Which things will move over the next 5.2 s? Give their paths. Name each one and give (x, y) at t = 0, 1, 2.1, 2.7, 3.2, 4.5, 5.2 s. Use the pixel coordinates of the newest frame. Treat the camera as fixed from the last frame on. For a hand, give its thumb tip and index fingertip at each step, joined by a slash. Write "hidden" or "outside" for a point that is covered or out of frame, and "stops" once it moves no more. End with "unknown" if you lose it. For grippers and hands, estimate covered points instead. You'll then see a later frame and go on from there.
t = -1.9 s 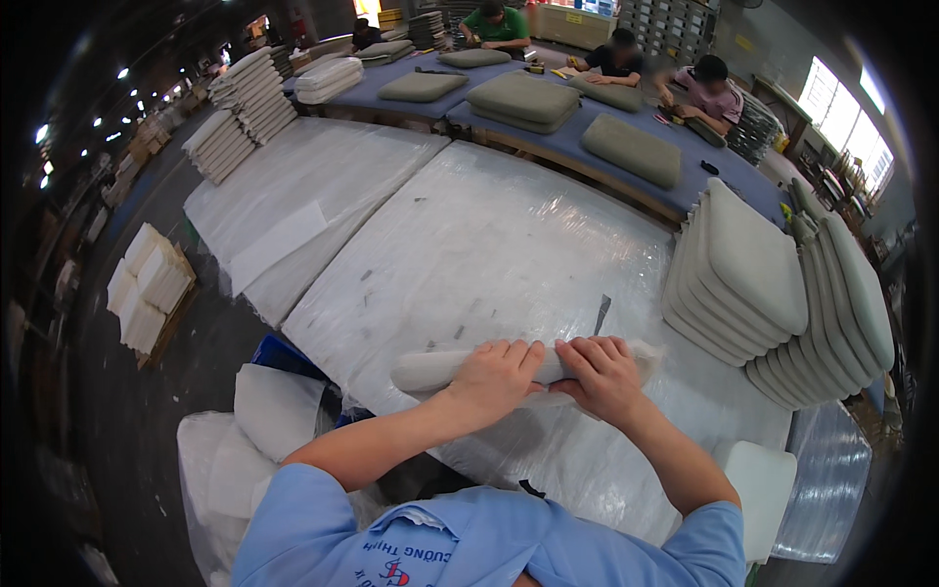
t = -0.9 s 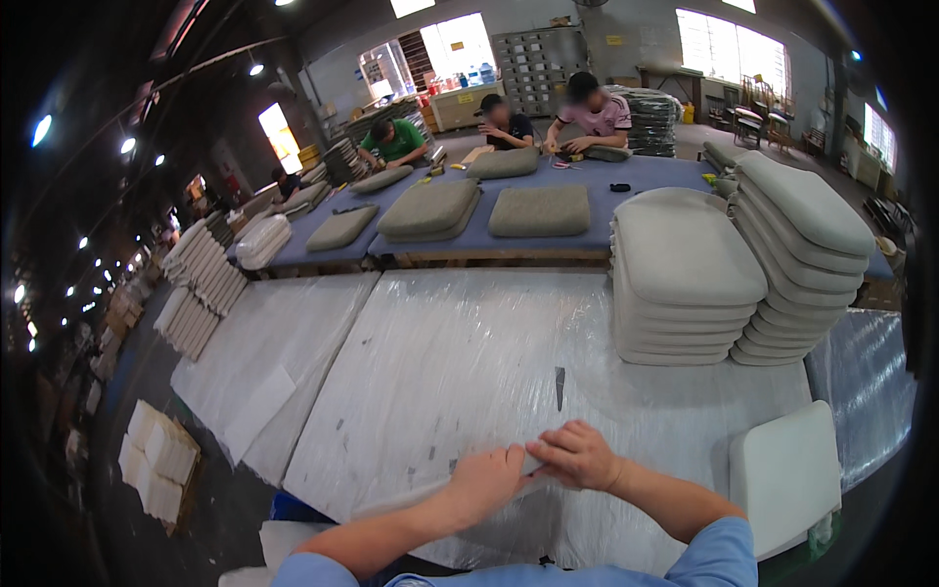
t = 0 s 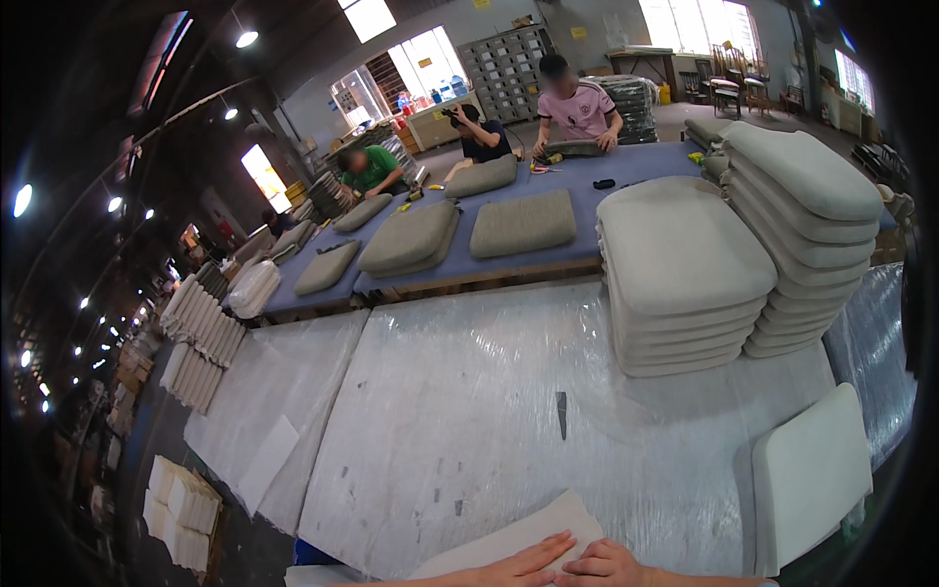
light gray fabric-covered seat cushion: (514, 553) (514, 564) (503, 551) (506, 569) (528, 576) (482, 530) (500, 548)
left hand: (552, 578)/(566, 541) (537, 523)/(535, 489) (527, 526)/(503, 511) (542, 556)/(554, 532) (540, 533)/(547, 520) (456, 520)/(485, 506) (472, 535)/(499, 509)
right hand: outside/(562, 579) (545, 575)/(538, 552) (523, 529)/(517, 502) (560, 581)/(553, 561) (539, 558)/(530, 553) (520, 523)/(540, 497) (531, 534)/(548, 506)

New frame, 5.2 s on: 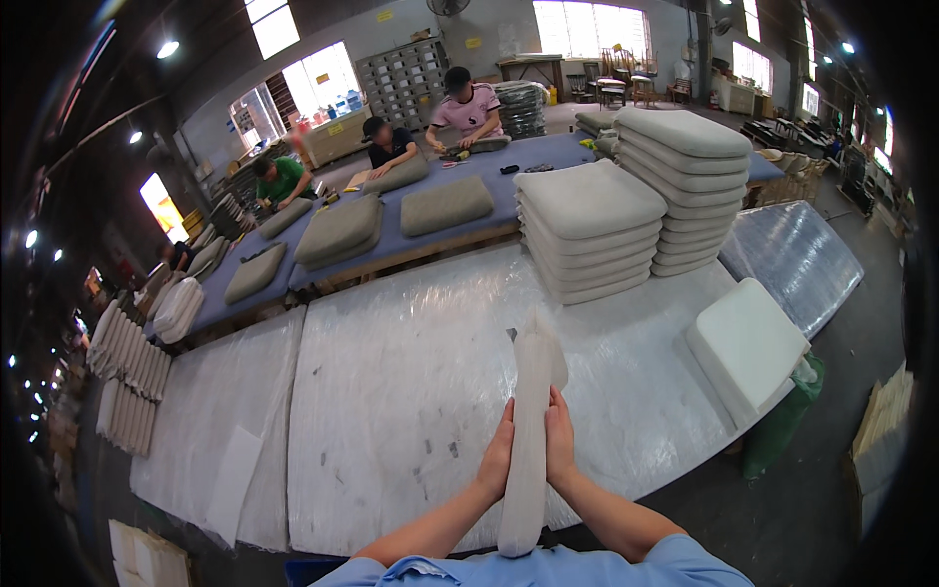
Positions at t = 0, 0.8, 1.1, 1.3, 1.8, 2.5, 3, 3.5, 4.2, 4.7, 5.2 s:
left hand: (506, 418)/(514, 397) (537, 327)/(542, 314) (535, 334)/(537, 328) (534, 335)/(533, 333) (533, 337)/(534, 331) (532, 334)/(534, 329) (534, 333)/(536, 335) (526, 325)/(528, 335) (544, 328)/(557, 335) (541, 324)/(553, 339) (535, 322)/(545, 345)
right hand: (550, 406)/(550, 387) (551, 323)/(544, 326) (554, 331)/(552, 333) (557, 336)/(556, 335) (557, 338)/(554, 334) (555, 329)/(552, 328) (551, 329)/(549, 328) (544, 321)/(544, 322) (555, 321)/(556, 322) (551, 311)/(555, 325) (535, 308)/(549, 329)

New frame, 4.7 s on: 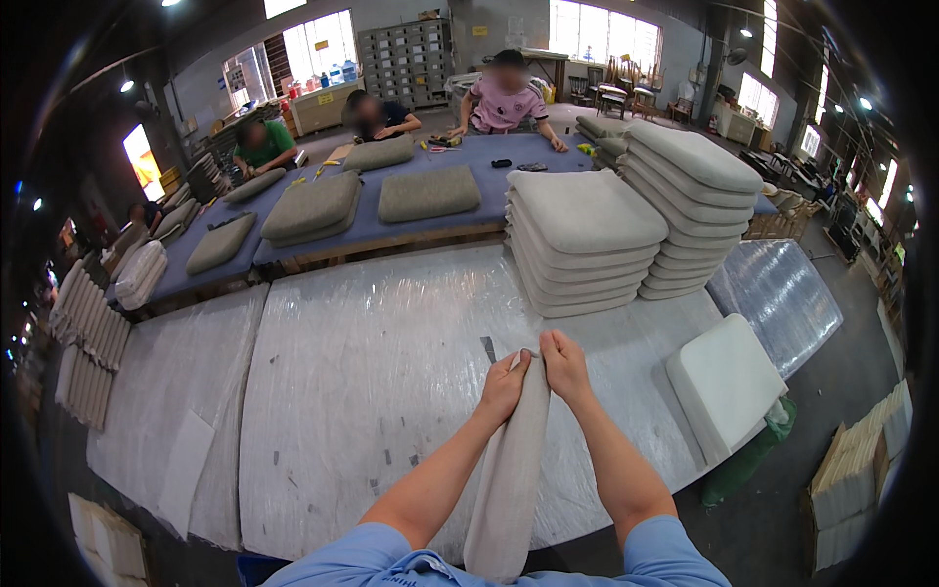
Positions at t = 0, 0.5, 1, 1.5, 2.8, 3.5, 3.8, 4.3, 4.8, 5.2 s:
light gray fabric-covered seat cushion: (511, 461) (509, 463) (509, 462) (511, 465) (502, 461) (507, 454) (510, 459) (505, 445) (481, 454) (502, 456)
left hand: (527, 348)/(537, 364) (520, 343)/(527, 369) (520, 342)/(531, 360) (534, 341)/(538, 365) (509, 341)/(515, 359) (509, 343)/(516, 357) (518, 344)/(524, 364) (509, 404)/(482, 375) (455, 476)/(451, 417) (513, 469)/(506, 418)
right hand: (539, 334)/(540, 348) (520, 327)/(532, 351) (508, 330)/(522, 348) (497, 331)/(510, 331) (522, 363)/(516, 315) (533, 481)/(540, 407) (520, 410)/(538, 363) (536, 327)/(513, 327) (558, 361)/(550, 360) (562, 420)/(575, 375)

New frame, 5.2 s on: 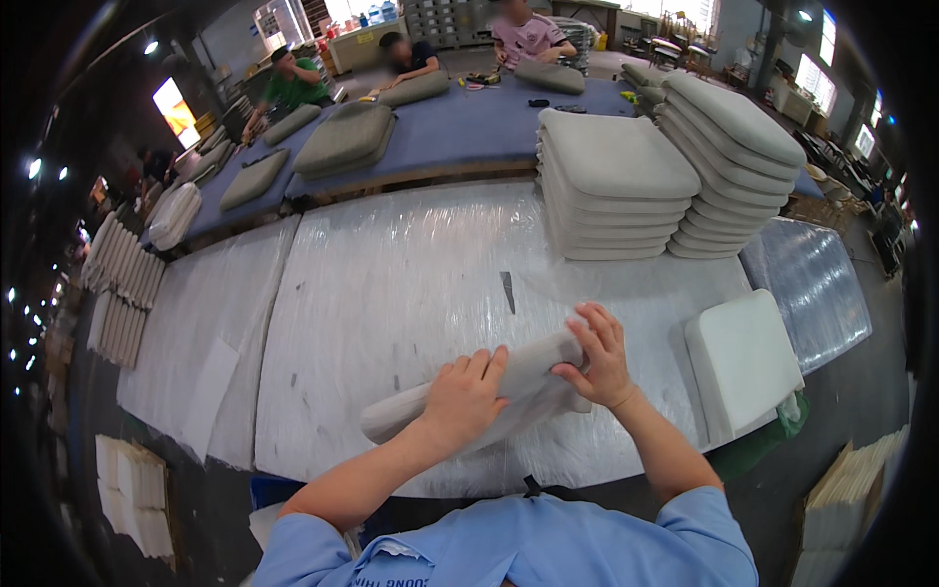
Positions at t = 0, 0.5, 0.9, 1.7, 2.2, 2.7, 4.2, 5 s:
light gray fabric-covered seat cushion: (491, 389) (476, 402) (484, 423) (514, 465) (522, 472) (520, 437) (496, 450) (515, 433)
left hand: (503, 405)/(501, 351) (552, 384)/(544, 351) (579, 401)/(560, 386) (516, 470)/(521, 450) (525, 477)/(517, 455) (466, 503)/(444, 460) (445, 488)/(429, 461) (433, 473)/(429, 459)
right hand: (557, 362)/(575, 317) (564, 372)/(563, 338) (582, 379)/(583, 363) (537, 451)/(524, 436) (526, 456)/(516, 437) (605, 346)/(579, 360) (459, 480)/(444, 454) (449, 471)/(447, 456)

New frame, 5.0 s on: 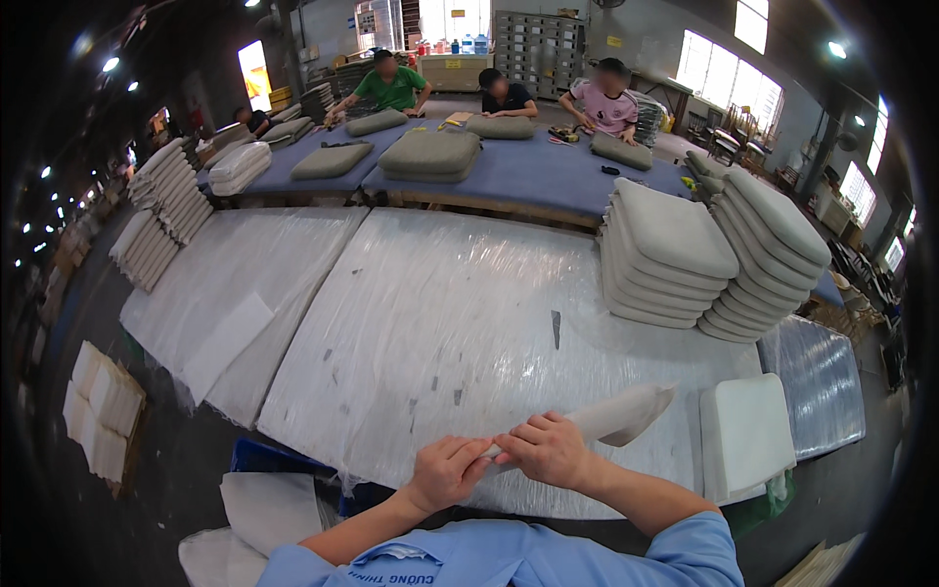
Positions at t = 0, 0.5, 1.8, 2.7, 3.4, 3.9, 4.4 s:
light gray fabric-covered seat cushion: (572, 430) (572, 431) (580, 424) (552, 485) (541, 517) (544, 516) (545, 504)
left hand: (487, 458)/(488, 443) (492, 467)/(495, 439) (515, 476)/(499, 448) (523, 490)/(519, 473) (485, 466)/(485, 460) (475, 461)/(476, 460) (513, 482)/(501, 464)
right hand: (501, 458)/(503, 443) (503, 458)/(507, 446) (525, 465)/(516, 437) (547, 515)/(539, 495) (506, 471)/(509, 458) (502, 463)/(505, 453) (543, 478)/(549, 456)

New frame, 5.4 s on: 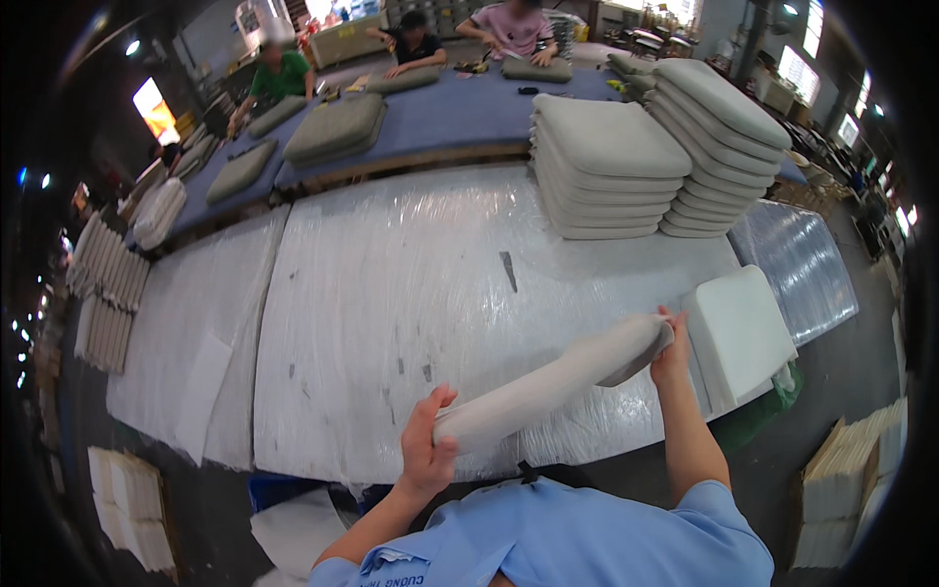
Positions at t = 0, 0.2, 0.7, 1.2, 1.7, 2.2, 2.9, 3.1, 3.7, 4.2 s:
light gray fabric-covered seat cushion: (558, 382) (564, 361) (593, 357) (546, 372) (515, 374) (523, 383) (535, 375) (536, 374) (537, 414) (535, 443)
left hand: (451, 433)/(446, 392) (493, 402)/(469, 365) (563, 425)/(541, 377) (474, 415)/(462, 368) (510, 391)/(495, 358) (515, 391)/(502, 376) (545, 379)/(523, 353) (551, 379)/(526, 360) (569, 450)/(554, 393) (556, 438)/(540, 412)
right hand: (688, 310)/(659, 306) (664, 327)/(657, 310) (610, 312)/(603, 314) (583, 326)/(583, 319) (530, 382)/(528, 342) (534, 380)/(533, 357) (558, 373)/(552, 342) (559, 368)/(550, 346) (583, 414)/(588, 393) (571, 429)/(566, 404)

